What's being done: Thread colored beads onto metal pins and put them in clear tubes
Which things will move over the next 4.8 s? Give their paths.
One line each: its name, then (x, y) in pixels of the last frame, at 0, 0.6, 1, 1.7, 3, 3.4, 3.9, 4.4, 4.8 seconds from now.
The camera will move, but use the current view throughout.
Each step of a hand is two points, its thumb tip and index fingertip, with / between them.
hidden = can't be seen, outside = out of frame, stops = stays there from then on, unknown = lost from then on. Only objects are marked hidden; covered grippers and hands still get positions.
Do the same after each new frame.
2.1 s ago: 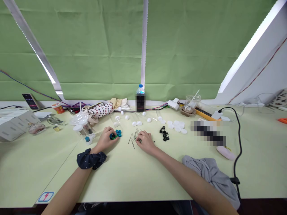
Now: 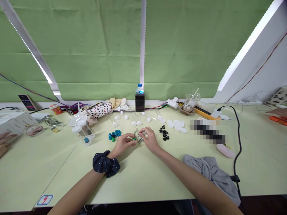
green bead: (135, 139) (135, 138) (132, 135) (128, 133) stops
long metal pin: (135, 134) (136, 133) (132, 131) (128, 129) stops
metal pin: hidden hidden (142, 136) (154, 145) hidden hidden hidden hidden hidden
left hand: (137, 142)/(135, 138) (135, 141)/(137, 136) (133, 138)/(132, 134) (130, 135)/(128, 132) stops
right hand: (140, 133)/(140, 134) (142, 132)/(141, 131) (142, 133)/(141, 133) (152, 139)/(150, 139) (141, 140)/(141, 141) (143, 131)/(144, 133) (145, 133)/(144, 135) (141, 141)/(141, 141) (141, 140)/(141, 142)

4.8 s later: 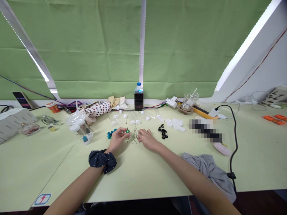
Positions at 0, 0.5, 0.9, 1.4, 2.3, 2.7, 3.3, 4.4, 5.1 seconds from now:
metal pin: hidden (140, 133) (139, 134) (140, 134) (138, 145) (137, 145) (137, 145) (136, 142) (136, 134)
right hand: (140, 139)/(140, 140) (140, 131)/(140, 134) (143, 130)/(143, 132) (142, 134)/(144, 134) (143, 145)/(136, 145) (143, 145)/(136, 146) (142, 144)/(135, 145) (141, 142)/(135, 144) (138, 135)/(133, 134)

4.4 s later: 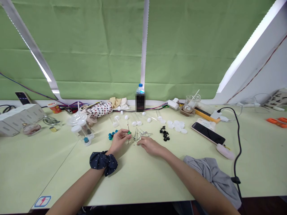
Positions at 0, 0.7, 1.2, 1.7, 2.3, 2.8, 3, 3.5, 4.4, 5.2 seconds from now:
green bead: (129, 133) (133, 136) (134, 137) (134, 138) (134, 139) stops
long metal pin: (129, 129) (133, 132) (134, 133) (134, 134) (134, 134) (135, 135) stops
metal pin: (138, 144) (138, 136) stops
left hand: (131, 136)/(129, 133) (134, 139)/(132, 135) (135, 141)/(133, 137) (137, 142)/(133, 138) (137, 143)/(133, 138) stops
right hand: (142, 144)/(137, 146) (140, 137)/(135, 135) (140, 138)/(135, 136) (140, 137)/(138, 139) stops

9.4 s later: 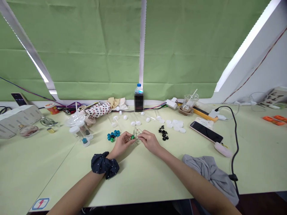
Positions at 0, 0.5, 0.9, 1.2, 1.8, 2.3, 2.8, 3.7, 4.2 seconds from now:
long metal pin: (134, 133) (134, 134) (134, 135) (134, 134) (134, 134) (130, 132) (128, 131) stops
metal pin: (137, 137) (137, 139) (137, 139) (137, 139) (137, 138) (140, 138) (140, 144) stops
left hand: (135, 140)/(132, 138) (135, 141)/(136, 136) (135, 142)/(136, 137) (135, 141)/(136, 137) (135, 140)/(135, 137) (132, 137)/(132, 134) stops
right hand: (139, 137)/(137, 138) (140, 138)/(137, 139) (140, 139)/(137, 140) (140, 139)/(137, 139) (140, 138)/(138, 139) (143, 138)/(141, 140) (143, 145)/(142, 147) (153, 131)/(153, 130) (161, 129)/(161, 130)

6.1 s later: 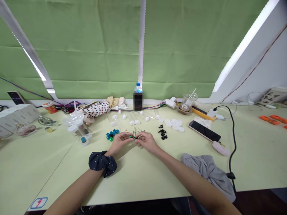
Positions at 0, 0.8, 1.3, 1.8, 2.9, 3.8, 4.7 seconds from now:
left hand: (132, 139)/(132, 135) (135, 139)/(135, 134) (137, 136)/(136, 132) (137, 138)/(135, 134) stops
right hand: (135, 141)/(136, 139) (138, 136)/(139, 136) (139, 136)/(139, 134) (140, 135)/(140, 135) (138, 133)/(139, 138) stops

